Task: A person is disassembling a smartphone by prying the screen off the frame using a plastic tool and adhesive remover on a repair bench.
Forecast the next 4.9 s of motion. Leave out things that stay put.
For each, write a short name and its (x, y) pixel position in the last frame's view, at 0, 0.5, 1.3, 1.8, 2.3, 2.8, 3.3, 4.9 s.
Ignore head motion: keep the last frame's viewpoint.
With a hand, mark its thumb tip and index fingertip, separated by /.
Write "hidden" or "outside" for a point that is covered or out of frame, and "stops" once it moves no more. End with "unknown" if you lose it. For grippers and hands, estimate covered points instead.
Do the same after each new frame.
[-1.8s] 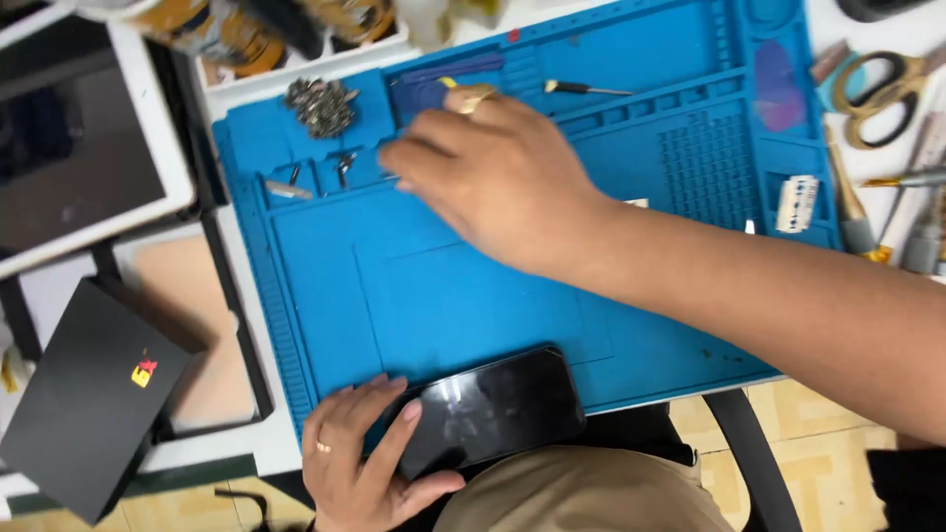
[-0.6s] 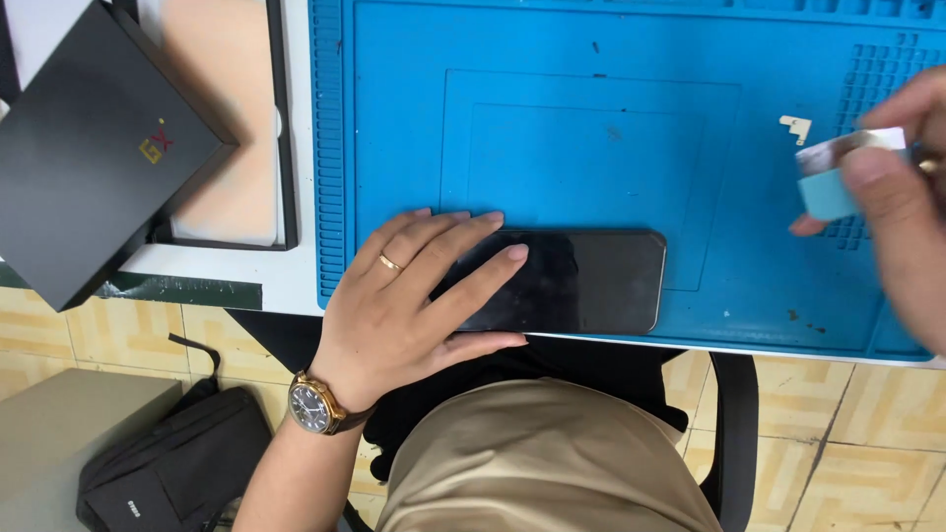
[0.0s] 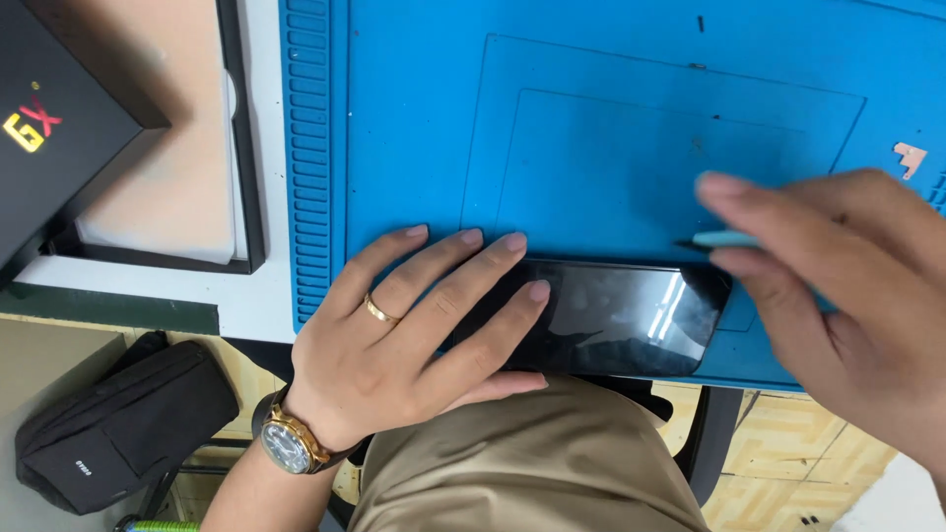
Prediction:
dark blue smartphone: (599, 316) (584, 298) (580, 300) (570, 306) (572, 313) (576, 311) (581, 318) (612, 344)
teal pry tool with metal blade: (720, 239) (700, 270) (697, 269) (684, 282) (686, 287) (697, 285) (703, 286) (718, 313)
left hand: (564, 385)/(538, 289) (557, 366)/(536, 278) (553, 370)/(537, 281) (550, 374)/(538, 289) (557, 384)/(540, 291) (520, 365)/(462, 307) (524, 368)/(462, 328) (536, 393)/(509, 316)
right hand: (732, 259)/(712, 181) (719, 305)/(694, 239) (719, 303)/(693, 240) (718, 333)/(684, 260) (711, 307)/(694, 265) (716, 309)/(718, 267) (709, 289)/(708, 273) unknown

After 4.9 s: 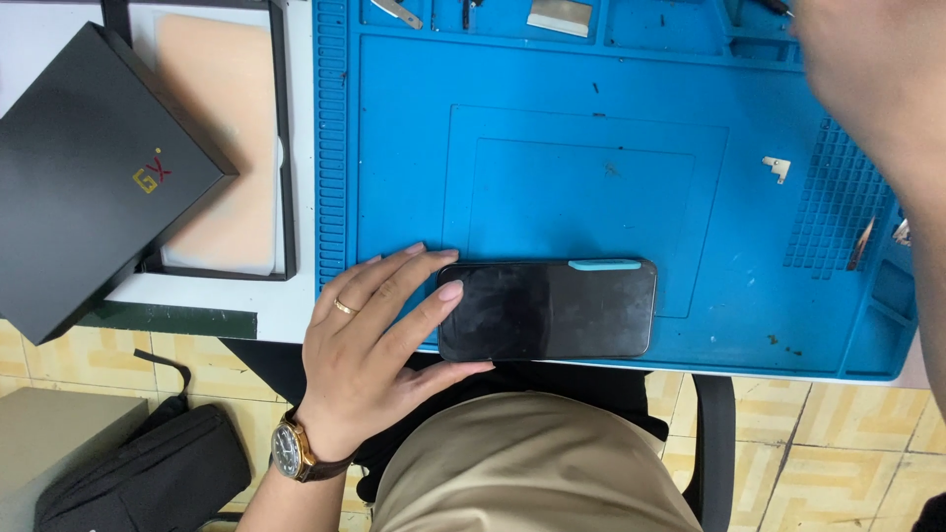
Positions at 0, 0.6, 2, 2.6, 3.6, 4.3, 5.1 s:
needle-tip squeeze bottle: hidden (667, 213) hidden (724, 321) (611, 324) (580, 336) (577, 396)
left hand: (498, 362)/(462, 283) (489, 347)/(474, 321) (490, 341)/(478, 300) (501, 349)/(463, 295) (437, 456)/(400, 290) (314, 504)/(238, 329) (403, 487)/(430, 307)

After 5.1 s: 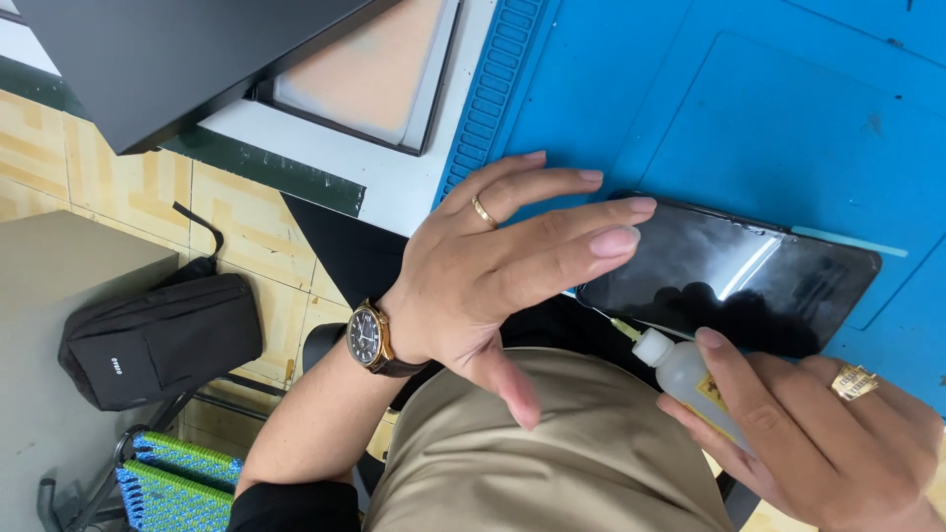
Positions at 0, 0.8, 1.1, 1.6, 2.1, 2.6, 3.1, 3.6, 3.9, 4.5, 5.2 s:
dark blue smartphone: (724, 275) (719, 276) (704, 273) (700, 274) (701, 276) (709, 277) (724, 274) (713, 284) (718, 281) (720, 277) (724, 276)
needle-tip squeeze bottle: (701, 384) (816, 422) (847, 437) (872, 432) (900, 395) (913, 356) hidden hidden hidden hidden hidden
left hand: (528, 435)/(623, 238) (678, 358)/(689, 262) (714, 328)/(729, 272) (718, 336)/(748, 244) (720, 336)/(745, 244) (721, 331)/(738, 255) (740, 338)/(757, 252) (723, 363)/(756, 250) (718, 341)/(744, 227) (709, 318)/(750, 207) (714, 306)/(746, 200)
right hand: (662, 409)/(707, 343) (787, 464)/(829, 384) (819, 484)/(868, 401) (832, 470)/(895, 394) (841, 427)/(927, 356) (848, 391)/(939, 317) unknown

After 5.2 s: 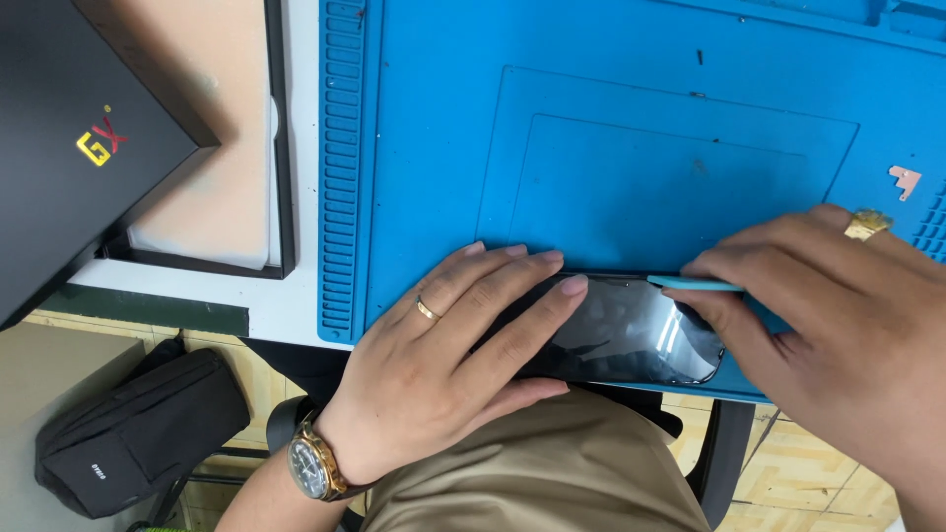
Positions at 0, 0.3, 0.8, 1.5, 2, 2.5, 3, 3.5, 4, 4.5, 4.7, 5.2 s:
dark blue smartphone: (603, 327) (608, 333) (629, 351) (611, 356) (637, 367) (661, 375) (658, 374) (646, 379) (664, 376) (655, 376) (651, 373) (642, 370)
teal pry tool with metal blade: (695, 284) (694, 275) (764, 385) (756, 415) (721, 465) (727, 448) (724, 442) (706, 382) (826, 84) stops
left hand: (575, 381)/(575, 282) (553, 380)/(597, 259) (613, 351)/(633, 324) (655, 412)/(656, 404) (632, 406)/(674, 428) (650, 424)/(672, 428) (655, 424)/(675, 434) (662, 427)/(674, 429) (664, 435)/(677, 425) (736, 443)/(723, 448) (732, 442)/(718, 447) (718, 429)/(707, 436)
right hand: (684, 303)/(694, 267) (678, 305)/(681, 248) (748, 392)/(743, 324) (739, 424)/(734, 346) (730, 456)/(791, 349) (704, 444)/(842, 340) (711, 437)/(827, 338) (693, 431)/(780, 365) (878, 380)/(914, 309) (767, 469)/(743, 437) (757, 478)/(739, 443) (756, 428)/(786, 436)

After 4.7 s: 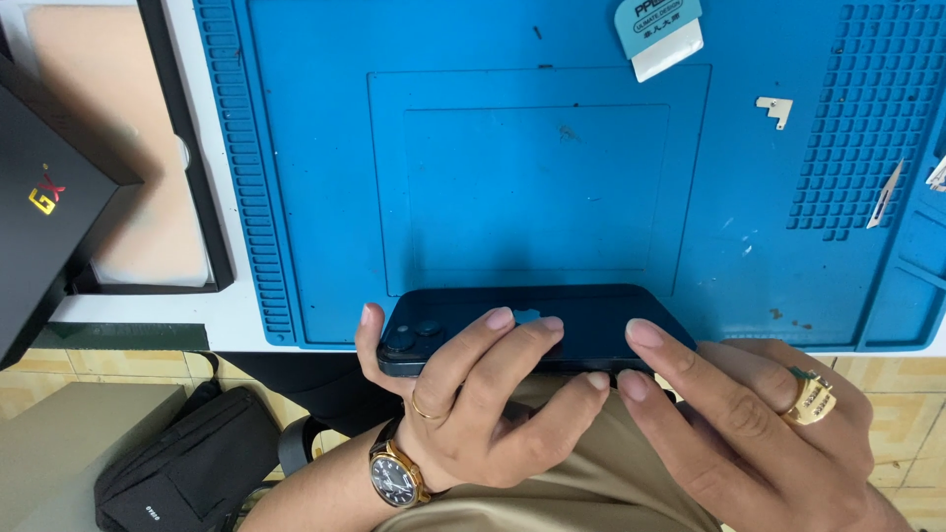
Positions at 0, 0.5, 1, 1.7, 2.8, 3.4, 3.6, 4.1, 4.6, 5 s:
dark blue smartphone: (535, 328) (533, 328) (529, 328) (531, 329) (535, 325) (570, 406) (568, 411) (556, 414) (635, 369) (699, 260)
left hand: (602, 379)/(592, 386) (596, 371)/(586, 379) (608, 386)/(624, 375) (624, 390)/(646, 381) (618, 387)/(628, 379) outside outside outside (566, 421)/(523, 323) (583, 341)/(541, 225)
right hand: (649, 416)/(624, 383) (653, 371)/(676, 372) (651, 371)/(684, 357) (661, 360)/(688, 348) (665, 296)/(647, 286) (696, 428)/(669, 393) (685, 442)/(672, 385) (657, 448)/(642, 386) (750, 397)/(752, 315) (842, 298)/(888, 241)

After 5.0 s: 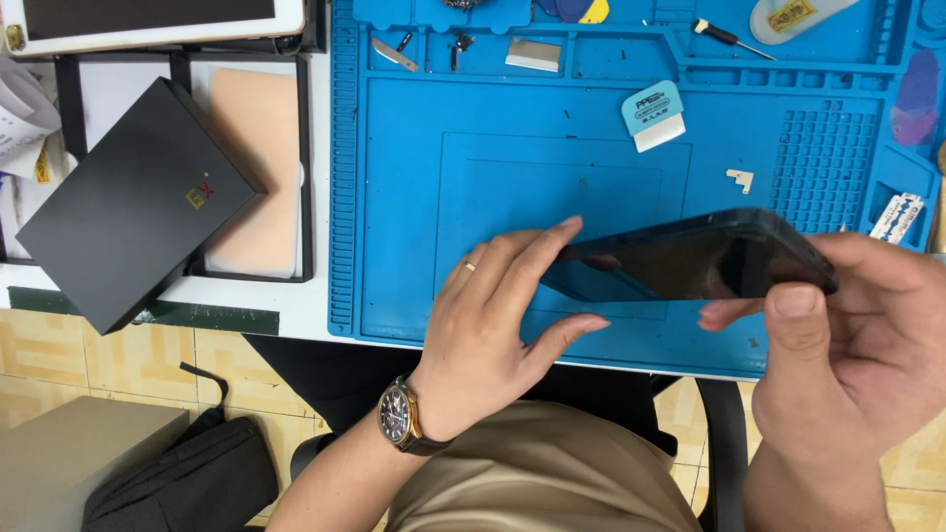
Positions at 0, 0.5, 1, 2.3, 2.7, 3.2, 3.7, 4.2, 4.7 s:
dark blue smartphone: (687, 259) (694, 251) (629, 274) (536, 294) (535, 294) (535, 290) (542, 293) (543, 292) (556, 288)
teal pry tool with metal blade: (653, 115) (653, 115) (653, 115) (673, 160) (662, 234) (677, 255) (683, 222) (684, 219) (675, 219)
left hand: (601, 319)/(574, 230) (605, 295)/(569, 226) (559, 319)/(505, 244) (468, 352)/(484, 249) (469, 353)/(486, 248) (480, 342)/(489, 248) (491, 338)/(492, 254) (492, 332)/(497, 249) (501, 333)/(482, 204)
right hand: (786, 285)/(818, 251) (799, 277)/(827, 246) (726, 319)/(727, 258) (672, 173)/(689, 143) (664, 256)/(654, 203) (676, 259)/(698, 234) (682, 230)/(702, 196) (686, 226)/(701, 195) (677, 220)/(690, 200)

